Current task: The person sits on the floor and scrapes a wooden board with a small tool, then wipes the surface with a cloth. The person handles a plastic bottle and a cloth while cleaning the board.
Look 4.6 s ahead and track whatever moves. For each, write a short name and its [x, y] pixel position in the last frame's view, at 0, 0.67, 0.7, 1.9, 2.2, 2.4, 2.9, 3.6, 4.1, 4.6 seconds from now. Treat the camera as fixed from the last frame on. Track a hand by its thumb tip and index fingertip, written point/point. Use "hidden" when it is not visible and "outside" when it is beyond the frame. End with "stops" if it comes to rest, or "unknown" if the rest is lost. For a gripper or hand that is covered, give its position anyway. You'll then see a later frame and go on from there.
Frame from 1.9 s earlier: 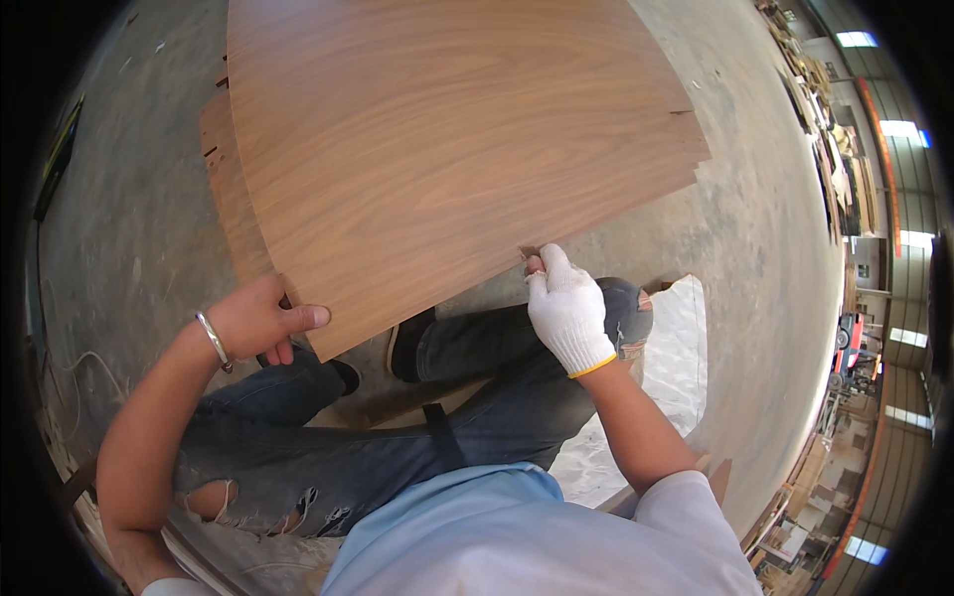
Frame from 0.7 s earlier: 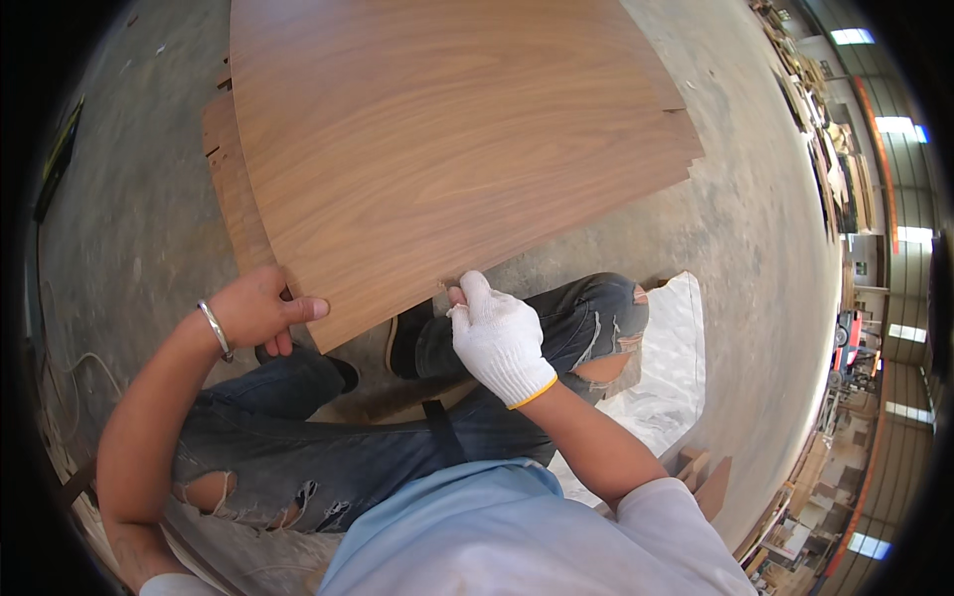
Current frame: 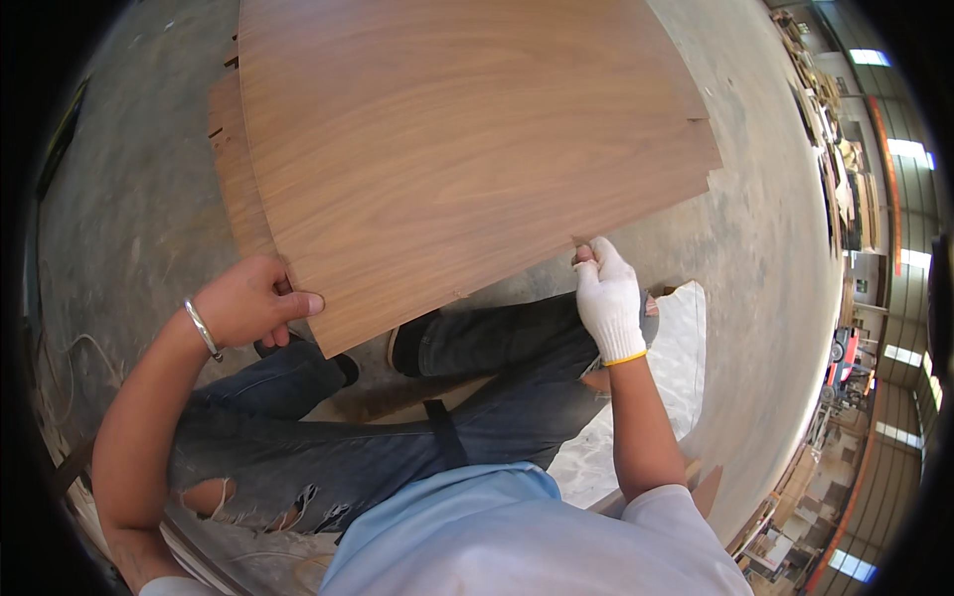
large brown wood-grain board: [452, 127] [459, 125] [457, 124] [439, 116] [438, 120] [438, 118] [434, 121] [437, 129] [424, 131] [425, 141]
small metal scraper blade: [581, 243] [576, 245] [571, 244] [473, 283] [460, 291] [433, 301] [434, 305] [389, 322] [363, 331] [380, 366]
left hand: [318, 300]/[292, 318] [316, 297]/[291, 315] [317, 298]/[291, 316] [320, 289]/[298, 305] [323, 286]/[298, 304] [321, 283]/[296, 301] [319, 283]/[295, 297] [324, 277]/[300, 298] [328, 277]/[303, 297] [328, 303]/[295, 314]
right hand: [583, 252]/[586, 258] [569, 258]/[574, 260] [564, 260]/[569, 261] [476, 296]/[490, 296] [461, 306]/[476, 306] [438, 314]/[457, 313] [440, 316]/[455, 319] [388, 338]/[407, 333] [365, 349]/[381, 343] [385, 378]/[388, 364]

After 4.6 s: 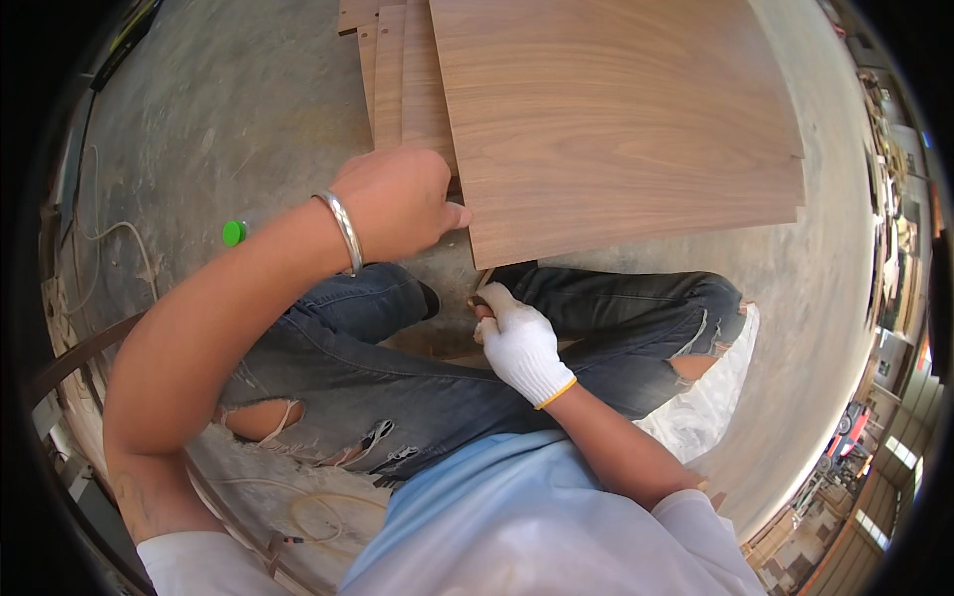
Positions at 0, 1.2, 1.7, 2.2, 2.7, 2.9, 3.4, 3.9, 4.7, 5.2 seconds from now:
large brown wood-grain board: [614, 89] [596, 105] [601, 103] [615, 90] [615, 94] [618, 89] [625, 72] [613, 56] [602, 4] [602, 4]
small metal scraper blade: [475, 302] [581, 280] [530, 272] [465, 282] [483, 281] [483, 287] [450, 316] [464, 258] [480, 295] hidden
left hand: [464, 217]/[417, 220] [457, 283]/[424, 282] [444, 227]/[409, 225] [442, 208]/[404, 211] [452, 198]/[406, 207] [446, 197]/[402, 206] [463, 218]/[426, 228] [461, 190]/[440, 206] [311, 304]/[316, 309] [314, 258]/[273, 258]
right hand: [478, 317]/[484, 303] [588, 285]/[565, 286] [528, 296]/[539, 284] [478, 308]/[488, 297] [482, 303]/[496, 294] [485, 310]/[496, 294] [456, 330]/[466, 317] [472, 278]/[466, 266] [478, 292]/[473, 280] [748, 347]/[721, 296]

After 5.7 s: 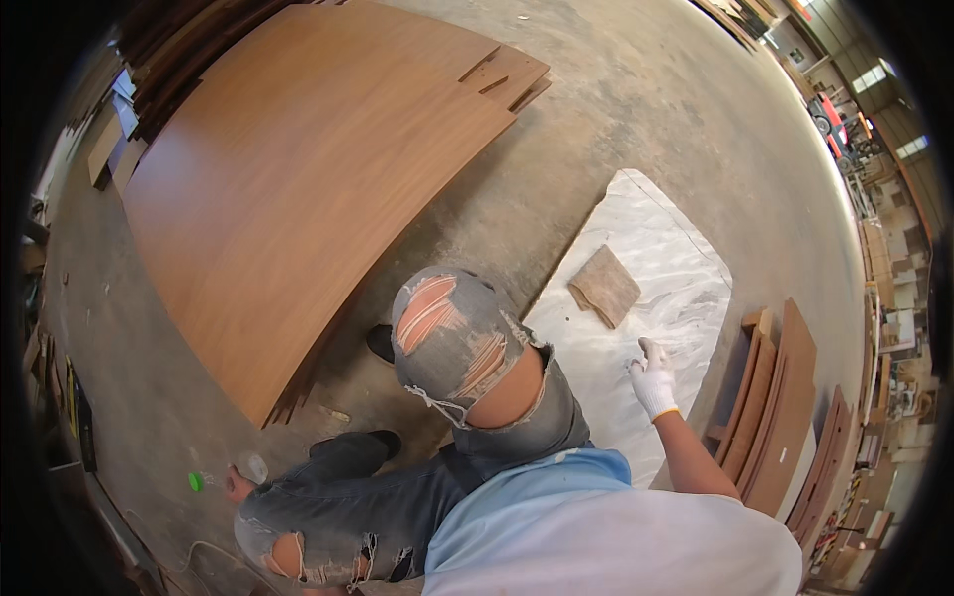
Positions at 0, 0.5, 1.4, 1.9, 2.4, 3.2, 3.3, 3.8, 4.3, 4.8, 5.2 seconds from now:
large brown wood-grain board: [298, 171] [298, 171] [298, 171] [298, 171] [298, 171] [298, 171] [298, 171] [298, 171] [298, 171] [283, 196] [291, 179]
clear plastic bottle with green cap: [232, 475] [133, 454] [97, 353] hidden [56, 369] [205, 417] [220, 449] [263, 453] [243, 448] stops
folded beige cloth: [604, 286] [573, 240] [217, 215] [181, 290] [180, 298] [216, 354] [222, 349] [268, 304] [374, 254] [371, 243] [363, 266]
left hand: [219, 459]/[217, 466] [152, 447]/[137, 437] [155, 365]/[125, 348] [85, 359]/[83, 347] [107, 373]/[103, 365] [226, 420]/[206, 424] [237, 434]/[223, 442] [281, 456]/[273, 461] [217, 436]/[224, 431] [206, 363]/[217, 371] [202, 366]/[213, 372]
right hand: [634, 357]/[639, 335] [580, 217]/[579, 205] [229, 192]/[217, 195] [185, 235]/[173, 263] [190, 225]/[166, 268] [210, 280]/[204, 313] [219, 264]/[212, 296] [310, 325]/[279, 307] [384, 312]/[352, 283] [388, 276]/[374, 232] [374, 305]/[355, 255]

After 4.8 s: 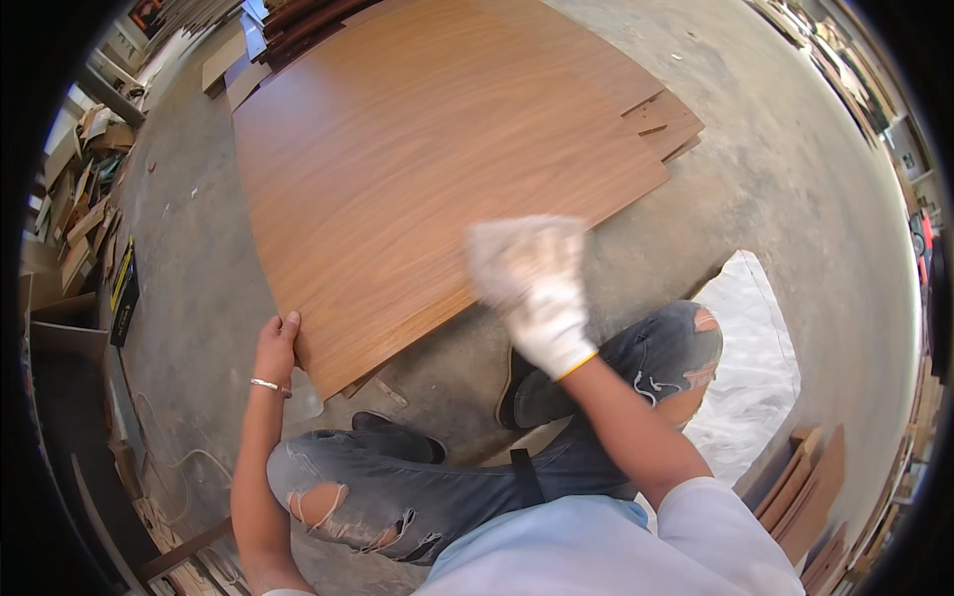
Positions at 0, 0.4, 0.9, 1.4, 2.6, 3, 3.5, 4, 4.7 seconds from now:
large brown wood-grain board: [425, 171] [437, 158] [441, 149] [459, 191] [440, 199] [419, 209] [425, 184] [434, 182] [430, 191]
folded beige cloth: [522, 261] [504, 283] [667, 169] [646, 202] [655, 169] [618, 153] [642, 277] [511, 310] [559, 311]
left hand: [297, 307]/[304, 318] [291, 307]/[300, 316] [303, 304]/[310, 321] [401, 363]/[406, 378] [442, 404]/[451, 405] [515, 408]/[527, 412] [554, 329]/[572, 338] [424, 342]/[444, 333] [212, 306]/[209, 308]
right hand: [522, 296]/[525, 249] [500, 319]/[501, 266] [634, 190]/[666, 168] [630, 235]/[648, 191] [641, 198]/[643, 183] [617, 185]/[618, 173] [643, 328]/[659, 259] [506, 364]/[499, 310] [529, 360]/[542, 305]

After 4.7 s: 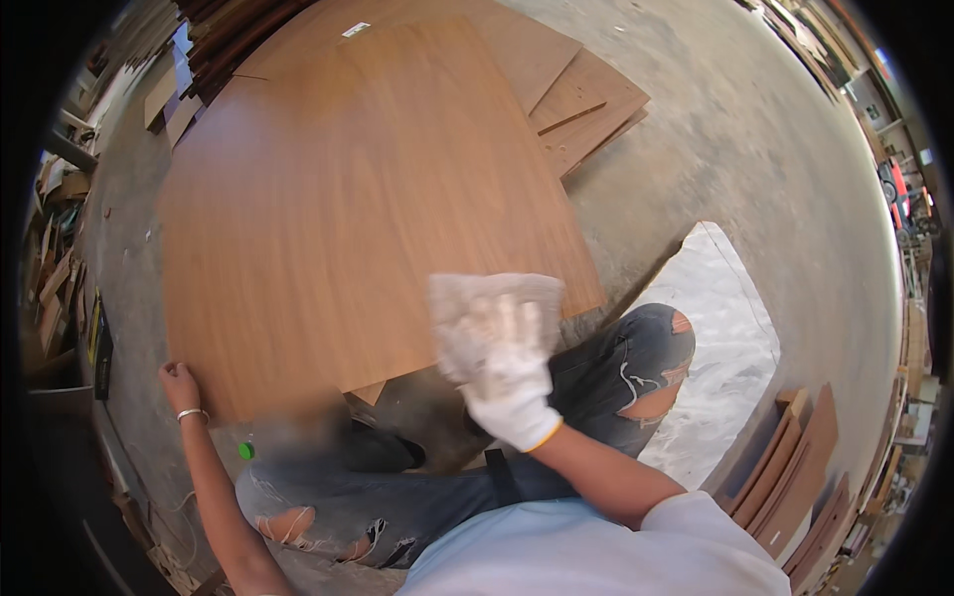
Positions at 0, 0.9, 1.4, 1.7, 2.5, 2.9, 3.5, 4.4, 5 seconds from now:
large brown wood-grain board: [365, 201] [335, 216] [348, 237] [328, 238] [294, 220] [286, 236] [289, 258] [266, 246] [299, 231]
folded beige cloth: [493, 320] [592, 160] [555, 89] [500, 68] [461, 126] [435, 203] [436, 301] [434, 387] [572, 202]
left hand: [173, 356]/[171, 358] [233, 397]/[242, 413] [389, 456]/[396, 465] [384, 453]/[397, 461] [372, 393]/[385, 407] [372, 399]/[386, 415] [282, 408]/[280, 402] [164, 335]/[154, 336] [256, 416]/[263, 433]
right hand: [472, 373]/[473, 318] [578, 177]/[617, 160] [546, 106]/[565, 76] [492, 85]/[504, 54] [473, 173]/[476, 124] [467, 255]/[431, 221] [457, 345]/[422, 322] [469, 431]/[429, 407] [603, 221]/[588, 211]

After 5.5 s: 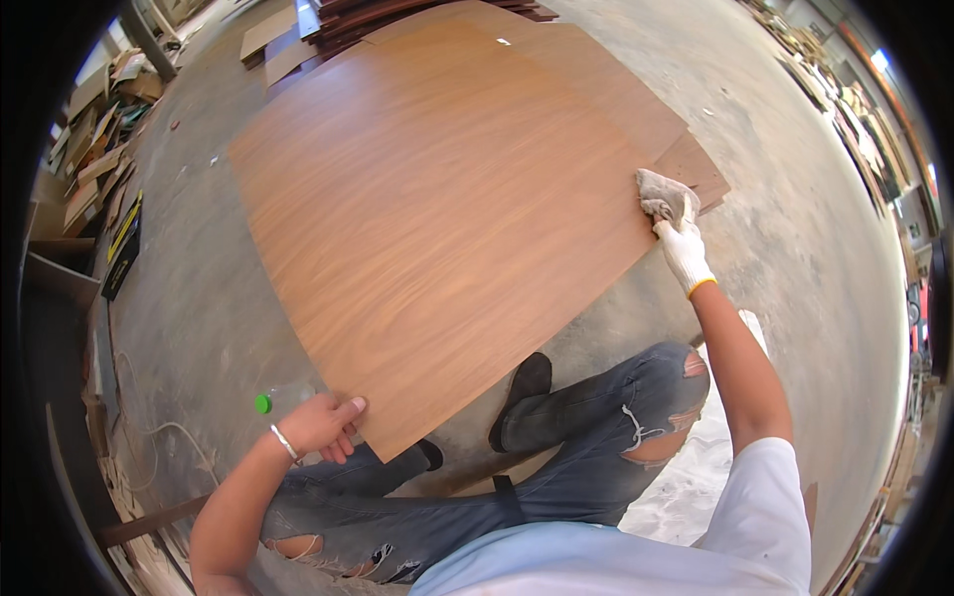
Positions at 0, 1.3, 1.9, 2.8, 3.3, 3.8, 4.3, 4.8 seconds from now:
large brown wood-grain board: [432, 209] [452, 213] [433, 241] [430, 241] [428, 226] [465, 215] [474, 191] [441, 214]
folded beige cloth: [665, 198] [465, 392] [584, 295] [440, 403] [411, 448] [587, 436] [631, 392] [685, 311]
left hand: [360, 401]/[351, 431] [318, 339]/[317, 335] [320, 343]/[317, 336] [315, 317]/[323, 336] [329, 335]/[339, 359] [281, 306]/[285, 317] [243, 214]/[236, 221] [247, 357]/[253, 368]
right hand: [656, 220]/[682, 194] [472, 448]/[444, 403] [575, 349]/[567, 309] [448, 450]/[418, 419] [415, 495]/[397, 468] [584, 478]/[565, 446] [615, 419]/[617, 397] [664, 331]/[668, 333]

